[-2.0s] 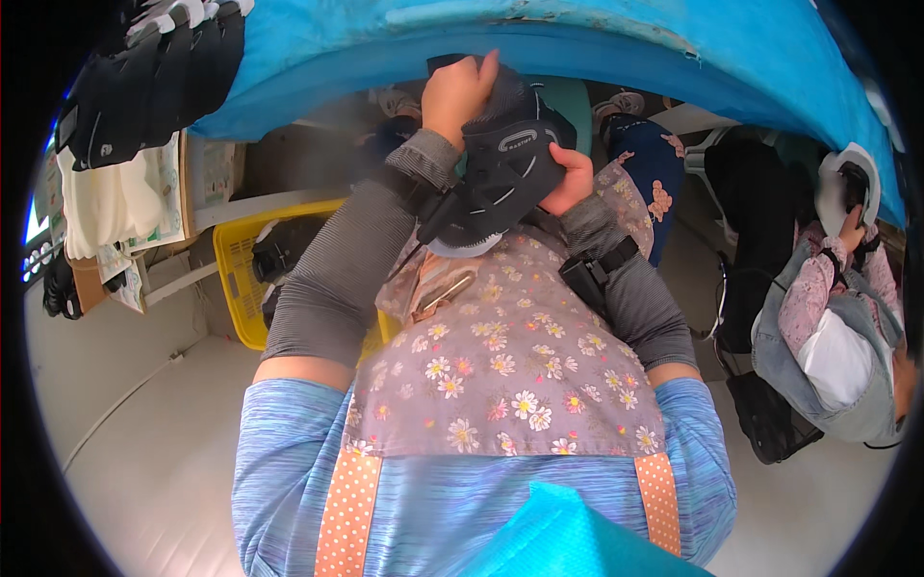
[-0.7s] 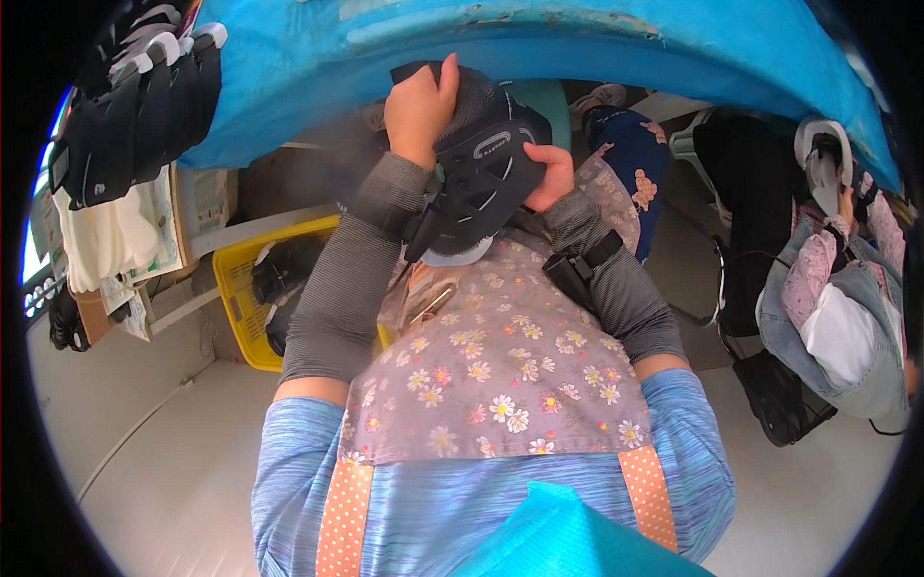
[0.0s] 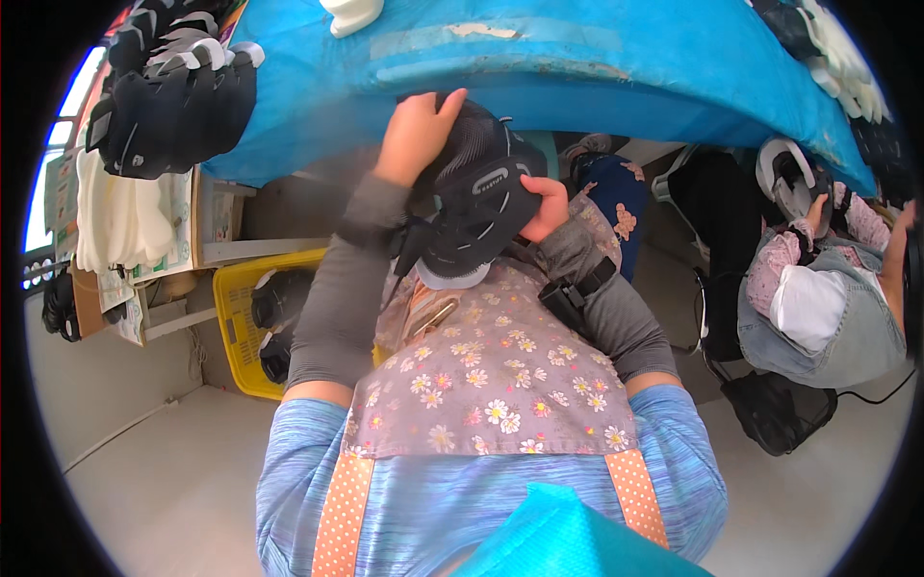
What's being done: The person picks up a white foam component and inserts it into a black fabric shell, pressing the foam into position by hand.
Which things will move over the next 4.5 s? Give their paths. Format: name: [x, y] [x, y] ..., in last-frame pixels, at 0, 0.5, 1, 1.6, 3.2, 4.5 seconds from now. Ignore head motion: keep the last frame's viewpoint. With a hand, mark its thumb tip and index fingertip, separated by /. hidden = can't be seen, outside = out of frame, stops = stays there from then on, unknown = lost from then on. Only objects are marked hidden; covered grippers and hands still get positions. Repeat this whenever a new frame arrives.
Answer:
black fabric shoe upper: [469, 188] [477, 164] [650, 143] [587, 234] [570, 217] [559, 208]
left hand: [461, 94]/[435, 117] [355, 159]/[352, 148] [520, 105]/[486, 109] [589, 129]/[558, 99] [519, 152]/[536, 127] [449, 181]/[465, 157]
right hand: [525, 175]/[494, 165] [638, 185]/[561, 121] [663, 264]/[689, 187] unknown

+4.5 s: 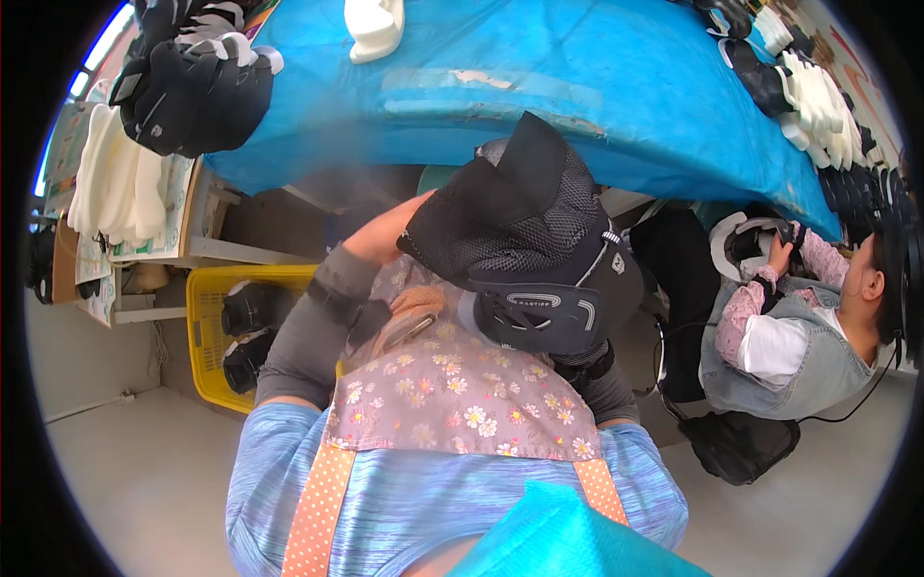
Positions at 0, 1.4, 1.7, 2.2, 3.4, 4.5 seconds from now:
black fabric shoe upper: [534, 245] [563, 229] [545, 235] [529, 245] [563, 244] [556, 247]
left hand: [439, 213]/[454, 193] [462, 138]/[458, 118] [495, 181]/[474, 178] [527, 176]/[505, 171] [535, 232]/[540, 208] [547, 307]/[522, 259]
right hand: [511, 275]/[507, 231] [519, 271]/[518, 230] [513, 276]/[512, 236] [503, 271]/[506, 232] [540, 270]/[526, 242] [550, 269]/[560, 228]

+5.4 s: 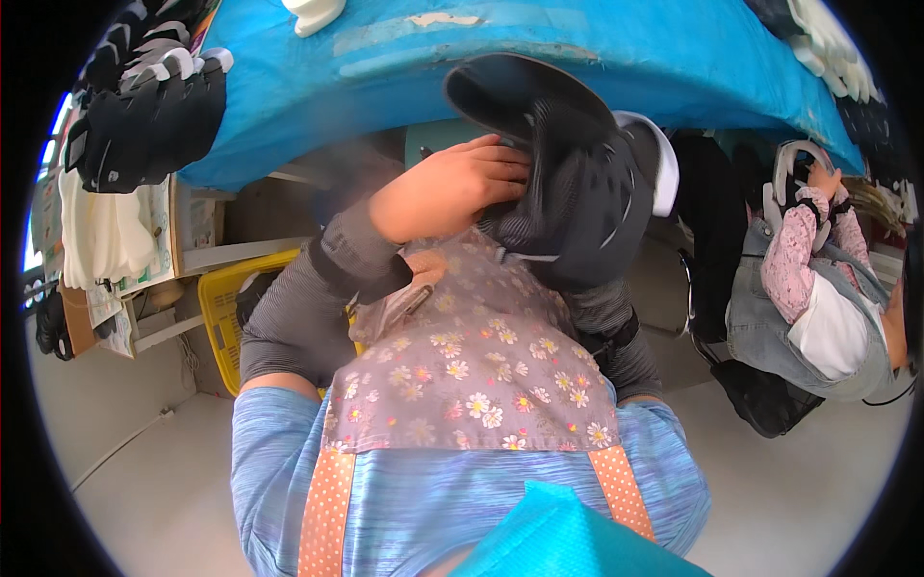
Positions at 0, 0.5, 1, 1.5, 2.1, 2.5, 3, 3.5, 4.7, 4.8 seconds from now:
black fabric shoe upper: [570, 188] [538, 239] [511, 227] [556, 235] [541, 235] [536, 234] [523, 234] [525, 217] [521, 238] [523, 239]
left hand: [484, 209]/[521, 197] [462, 185]/[474, 209] [402, 143]/[425, 158] [475, 199]/[467, 166] [488, 217]/[477, 194] [454, 199]/[469, 185] [474, 182]/[477, 191] [449, 134]/[467, 145] [494, 148]/[472, 148] [497, 148]/[475, 148]
right hand: [534, 224]/[535, 178] [495, 272]/[487, 227] [483, 255]/[480, 213] [513, 243]/[497, 210] [505, 244]/[480, 220] unknown

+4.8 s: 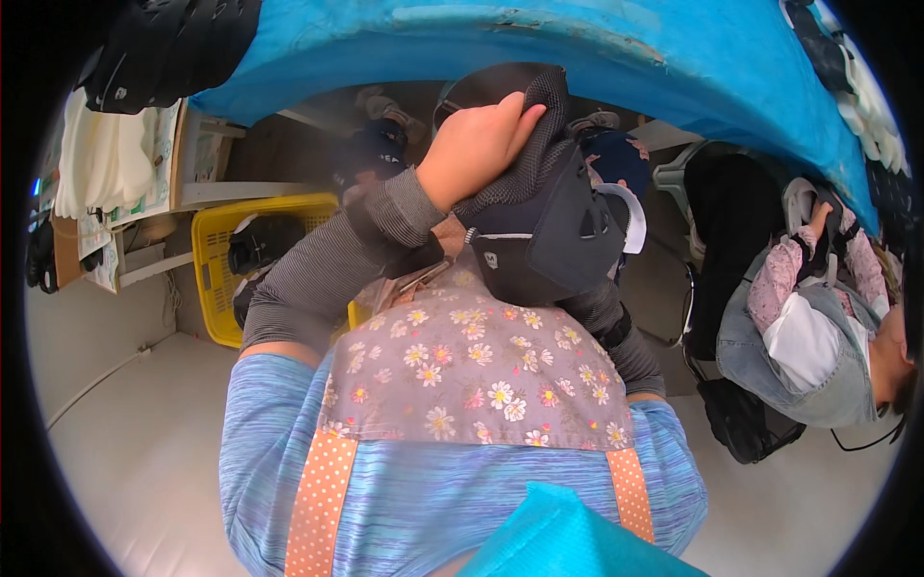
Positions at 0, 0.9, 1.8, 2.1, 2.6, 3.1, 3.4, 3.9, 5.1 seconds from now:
black fabric shoe upper: [546, 213] [539, 210] [548, 204] [556, 216] [549, 220] [556, 227] [553, 232] [546, 226] [579, 114]
left hand: [537, 119]/[514, 114] [522, 137]/[497, 139] [527, 215]/[519, 163] [524, 253]/[516, 216] [519, 261]/[545, 205] [525, 267]/[543, 227] [507, 277]/[545, 240] [496, 276]/[526, 224] [405, 92]/[476, 58]

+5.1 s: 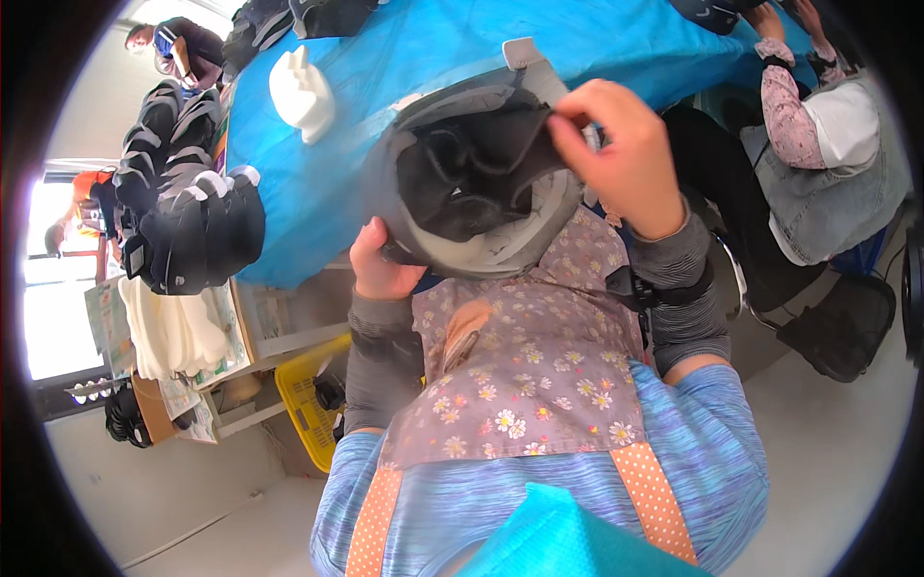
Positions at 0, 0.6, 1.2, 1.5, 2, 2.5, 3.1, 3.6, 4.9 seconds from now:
black fabric shoe upper: [469, 173] [490, 177] [472, 159] [470, 160] [567, 244] [560, 264] [557, 267] [557, 269] [531, 287]
left hand: [362, 222]/[401, 174] [403, 228]/[450, 172] [379, 207]/[405, 164] [370, 196]/[415, 158] [512, 225]/[511, 234] [556, 219]/[575, 202] [550, 221]/[567, 202] [548, 220]/[564, 202] [491, 282]/[504, 224]
right hand: [561, 123]/[571, 109] [513, 217]/[537, 187] [507, 195]/[516, 183] [496, 211]/[483, 179] [576, 241]/[574, 232] [561, 249]/[557, 251] [557, 250]/[553, 250] [560, 252]/[554, 251] [523, 254]/[521, 237]

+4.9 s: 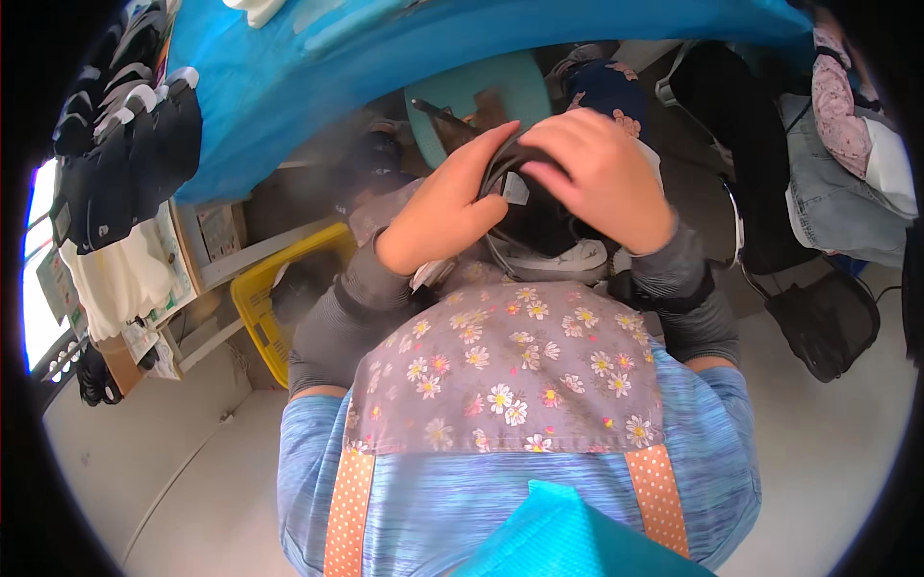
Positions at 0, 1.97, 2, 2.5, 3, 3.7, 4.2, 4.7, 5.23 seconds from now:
black fabric shoe upper: [541, 213] [521, 227] [520, 227] [527, 226] [522, 224] [524, 218] [514, 213] [514, 212] [504, 197]
left hand: [487, 199]/[512, 125] [473, 193]/[514, 152] [475, 193]/[515, 154] [475, 188]/[517, 155] [479, 186]/[491, 168] [485, 181]/[499, 156] [491, 183]/[494, 145] [492, 185]/[512, 148] [479, 168]/[452, 153]
right hand: [538, 171]/[539, 149] [521, 194]/[536, 197] [520, 192]/[536, 195] [524, 197]/[544, 200] [516, 191]/[547, 192] [529, 172]/[551, 177] [532, 207]/[548, 189] [539, 170]/[547, 166] [546, 168]/[563, 158]

